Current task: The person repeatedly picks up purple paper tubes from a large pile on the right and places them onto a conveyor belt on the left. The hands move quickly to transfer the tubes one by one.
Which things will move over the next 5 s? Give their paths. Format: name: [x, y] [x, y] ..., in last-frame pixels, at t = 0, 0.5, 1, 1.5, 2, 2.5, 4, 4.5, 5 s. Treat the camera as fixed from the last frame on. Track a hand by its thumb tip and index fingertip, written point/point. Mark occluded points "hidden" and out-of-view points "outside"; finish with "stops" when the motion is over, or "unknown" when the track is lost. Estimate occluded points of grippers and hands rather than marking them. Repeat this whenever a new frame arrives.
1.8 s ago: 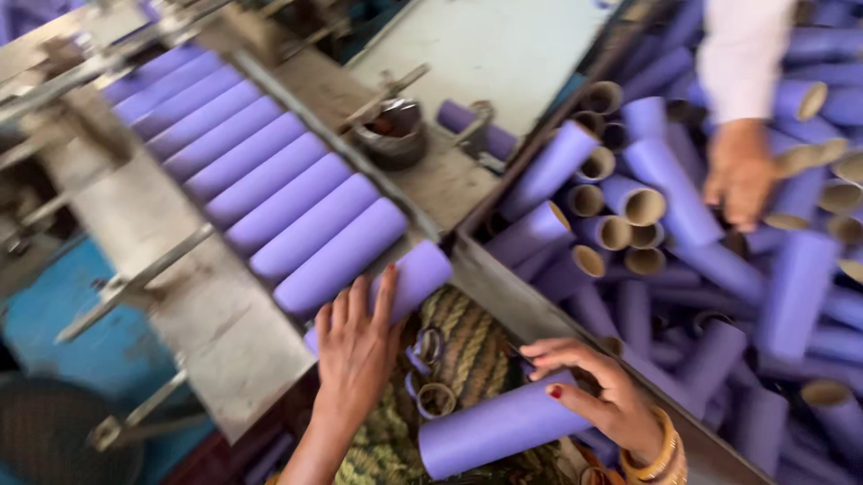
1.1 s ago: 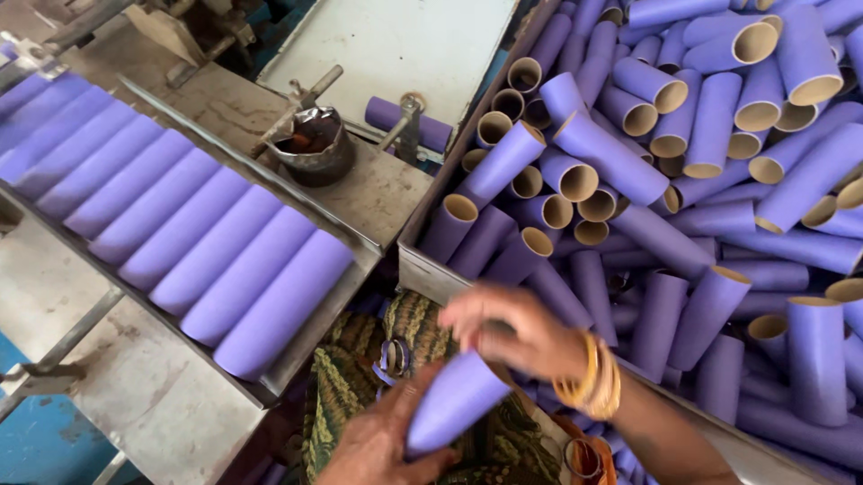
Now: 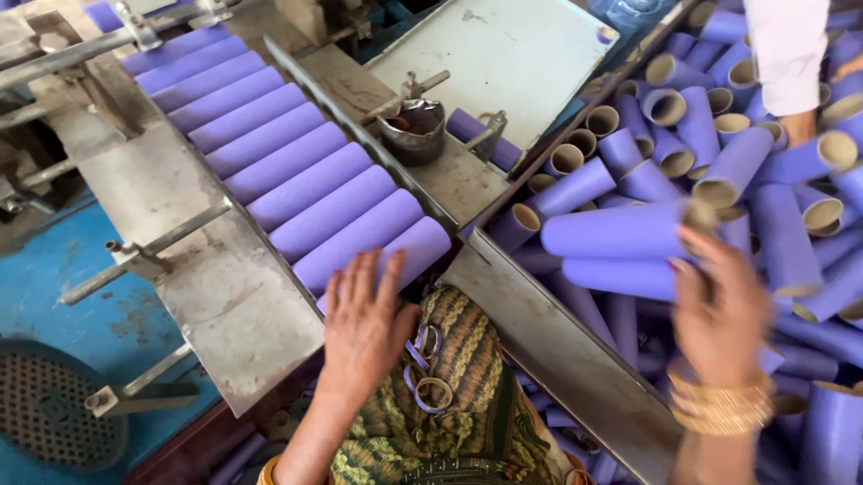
purple paper tube: [394, 265] [351, 225] stops
purple paper tube: [623, 230] [484, 333] [399, 258] [285, 167] stops
purple paper tube: [627, 276] [521, 413] [510, 374] [453, 325] [389, 263] [326, 215] stops
purple paper tube: hidden hidden hidden hidden [538, 226] [549, 303] [376, 262] [330, 220] [330, 220]
purple paper tube: hidden hidden hidden hidden hidden hidden [673, 234] [492, 370] [382, 257]
left hand: [418, 308]/[398, 248] [475, 374]/[474, 303] [434, 313]/[424, 261] [452, 374]/[447, 301] [392, 289]/[391, 235] [476, 382]/[455, 296] [393, 292]/[387, 240] [488, 437]/[485, 338] [387, 290]/[392, 240]
right hand: [678, 268]/[687, 240] [596, 372]/[598, 350] [561, 367]/[554, 352] [522, 260]/[520, 231] [549, 244]/[551, 230] [639, 370]/[637, 371] [753, 267]/[763, 266] [562, 368]/[572, 368] [578, 349]/[571, 336]

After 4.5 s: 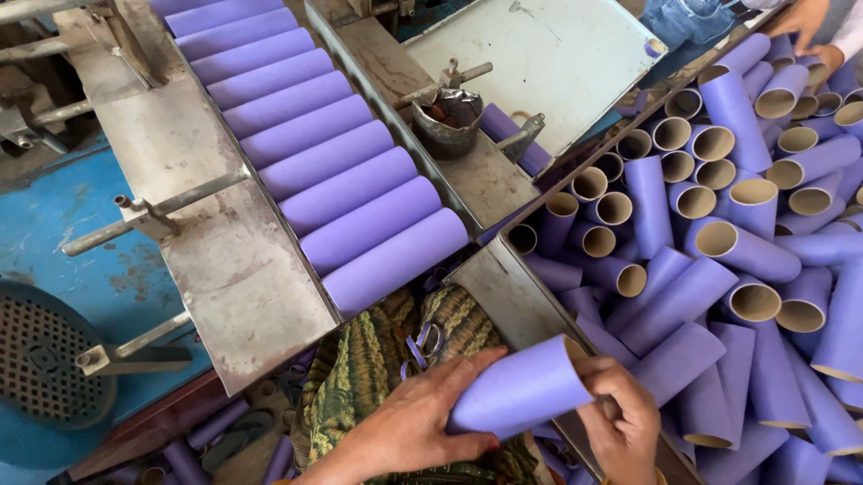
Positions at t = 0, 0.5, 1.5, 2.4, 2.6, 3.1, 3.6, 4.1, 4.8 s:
purple paper tube: [519, 387] [415, 251] [370, 170] stops
purple paper tube: hidden [532, 370] [445, 299] [412, 249] [407, 256] [389, 149] stops
purple paper tube: hidden hidden hidden [602, 233] [627, 227] [498, 370] [401, 262] [428, 189] [428, 189]
purple paper tube: hidden hidden hidden [628, 200] [679, 196] [559, 326] [540, 342] [476, 323] [418, 266]
purple paper tube: hidden hidden hidden hidden hidden [597, 263] [597, 263] [597, 263] [626, 258]
left hand: [491, 448]/[499, 347] [403, 283]/[416, 233] [436, 332]/[454, 261] [410, 286]/[414, 230] [418, 292]/[418, 231] [491, 387]/[516, 325] [414, 294]/[411, 241] [450, 360]/[461, 280] [415, 294]/[419, 236]
right hand: [572, 388]/[582, 389] [591, 370]/[586, 357] [598, 255]/[590, 231] [615, 231]/[613, 214] [686, 229]/[681, 219] [624, 362]/[620, 347] [595, 374]/[588, 357] [575, 306]/[577, 278] [648, 276]/[638, 259]

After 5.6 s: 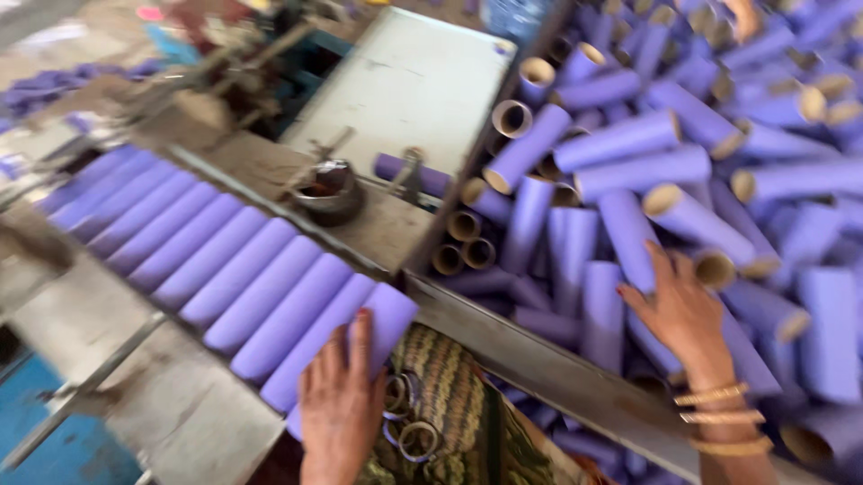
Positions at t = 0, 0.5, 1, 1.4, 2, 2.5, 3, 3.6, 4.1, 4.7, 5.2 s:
purple paper tube: [367, 344] [331, 343] [249, 284] stops
purple paper tube: [634, 242] [623, 301] [417, 361] [374, 339] [276, 305] stops
purple paper tube: hidden hidden [575, 207] [592, 204] [494, 283] [421, 356] [381, 328] [299, 293] stops
purple paper tube: hidden hidden hidden hidden [559, 247] [559, 247] [551, 243] [580, 312] [369, 369] [332, 330] [341, 301]
purple paper tube: hidden hidden hidden hidden [591, 296] [591, 296] [591, 296] [549, 349] [497, 393] [489, 396] [484, 383]
left hand: [381, 372]/[359, 309] [394, 369]/[359, 308] [403, 411]/[379, 336] [387, 370]/[364, 310] [426, 391]/[379, 321] [408, 408]/[367, 346] [383, 371]/[355, 320] [458, 421]/[412, 342] [396, 394]/[393, 333] [345, 355]/[340, 300] [473, 466]/[447, 372]
right hand: [620, 289]/[649, 240] [653, 329]/[689, 288] [519, 273]/[519, 235] [557, 217]/[558, 179] [519, 351]/[541, 274] [581, 271]/[583, 234] [556, 240]/[553, 217] [675, 356]/[674, 352] [575, 384]/[567, 367] [547, 398]/[535, 386] [506, 430]/[497, 424]

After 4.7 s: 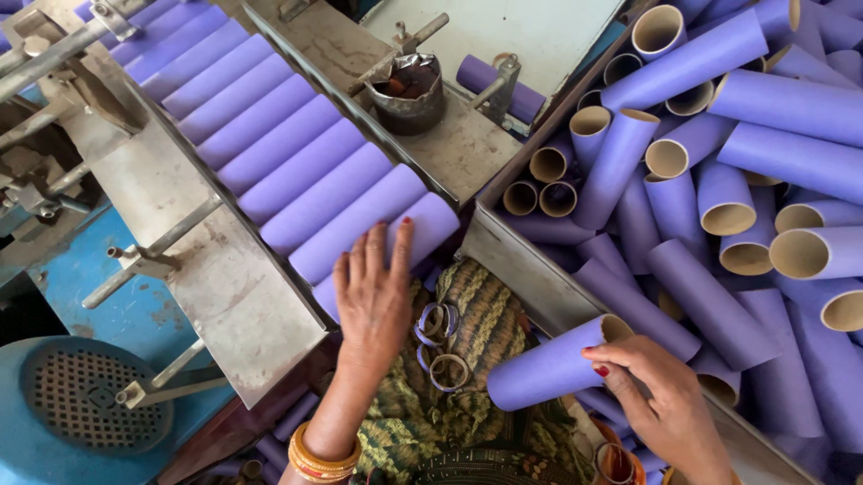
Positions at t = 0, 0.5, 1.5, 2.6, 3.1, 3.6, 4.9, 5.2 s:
purple paper tube: [394, 252] [314, 141] stops
purple paper tube: [556, 364] [565, 354] [412, 247] [393, 196] stops
purple paper tube: [712, 304] [712, 304] [762, 275] [456, 267] [428, 244] [390, 219] stops
purple paper tube: hidden hidden [586, 265] [578, 257] [691, 270] [527, 333] [386, 216] [386, 216]
purple paper tube: hidden hidden hidden hidden hidden hidden [659, 304] [572, 363]
purple paper tube: hidden hidden hidden hidden hidden hidden [696, 358] [602, 382]
left hand: [396, 274]/[401, 218] [509, 416]/[502, 320] [418, 274]/[415, 219] [430, 311]/[410, 249] [406, 293]/[383, 235] [480, 371]/[488, 301] [472, 358]/[450, 291] [501, 388]/[491, 300]
right hand: [602, 369]/[592, 354] [554, 394]/[548, 387] [756, 323]/[828, 289] [593, 252]/[582, 234] [777, 311]/[770, 270] [630, 302]/[622, 261] [712, 358]/[725, 309] [615, 373]/[604, 332]

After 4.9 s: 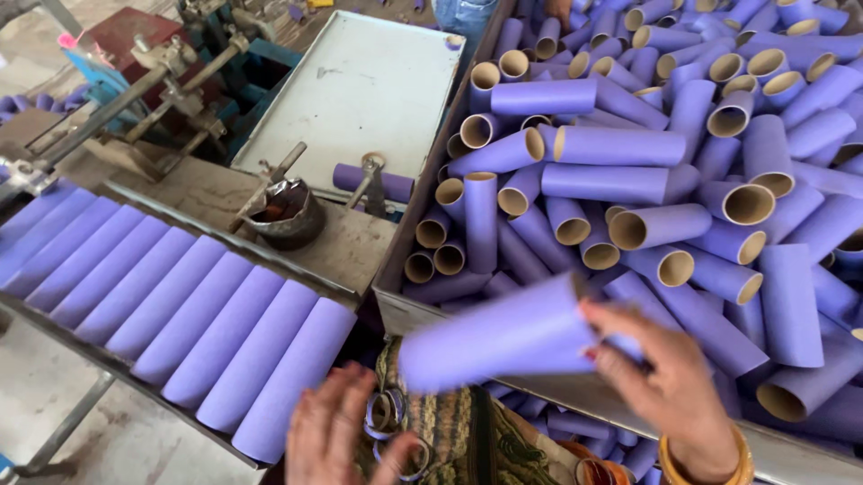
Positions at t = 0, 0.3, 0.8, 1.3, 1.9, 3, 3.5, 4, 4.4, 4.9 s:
purple paper tube: [496, 334] [458, 410] [325, 363] [291, 356] stops
purple paper tube: [573, 358] [528, 415] [485, 426] [458, 440] [332, 365] [204, 293] stops
purple paper tube: hidden hidden hidden hidden hidden [567, 316] [401, 361] [310, 346] [242, 328] [242, 328]
purple paper tube: hidden hidden hidden hidden [551, 259] [551, 259] [551, 259] [549, 252] [429, 396] [367, 364]
left hand: [407, 433]/[363, 375] [449, 451]/[410, 368] [332, 394]/[303, 341] [459, 466]/[429, 378] [367, 387]/[336, 327] [424, 429]/[374, 353] [400, 403]/[363, 340] [334, 374]/[299, 325] [419, 450]/[370, 370] [377, 407]/[338, 346]
right hand: [594, 352]/[585, 308] [529, 395]/[506, 362] [505, 396]/[476, 373] [474, 409]/[448, 404] [588, 285]/[592, 254] [593, 371]/[594, 372] [542, 251]/[536, 220] [570, 266]/[583, 242] [504, 405]/[506, 402] [492, 276]/[491, 241]

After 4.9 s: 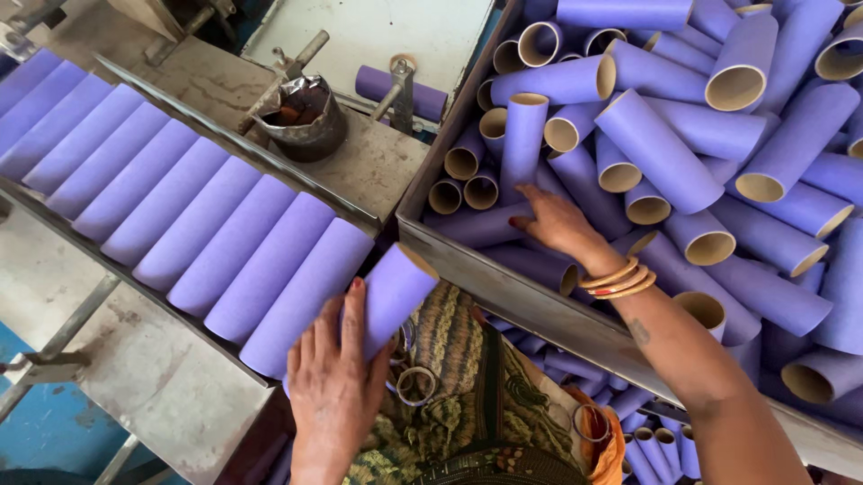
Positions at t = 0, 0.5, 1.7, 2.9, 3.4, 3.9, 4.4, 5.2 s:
purple paper tube: [382, 306] [320, 273] [272, 240] stops
purple paper tube: [485, 225] [552, 232] [330, 290] [282, 275] stops
purple paper tube: hidden hidden [444, 211] [406, 314] [322, 290] [290, 287] stops
purple paper tube: hidden hidden [495, 183] [517, 310] [492, 316] [423, 334] [353, 289] [314, 306]
purple paper tube: hidden hidden [652, 167] [652, 167] [652, 167] [652, 167] [642, 164] [454, 352]
left hand: [385, 345]/[350, 282] [339, 306]/[311, 247] [357, 312]/[319, 252] [389, 342]/[365, 291] [341, 317]/[309, 265] [430, 372]/[392, 294] [373, 310]/[345, 246] [445, 402]/[412, 315]
right hand: [513, 223]/[517, 185] [585, 258]/[578, 240] [484, 223]/[457, 204] [524, 324]/[515, 299] [499, 340]/[490, 317] [503, 283]/[501, 254] [593, 170]/[616, 97] [471, 375]/[465, 281]

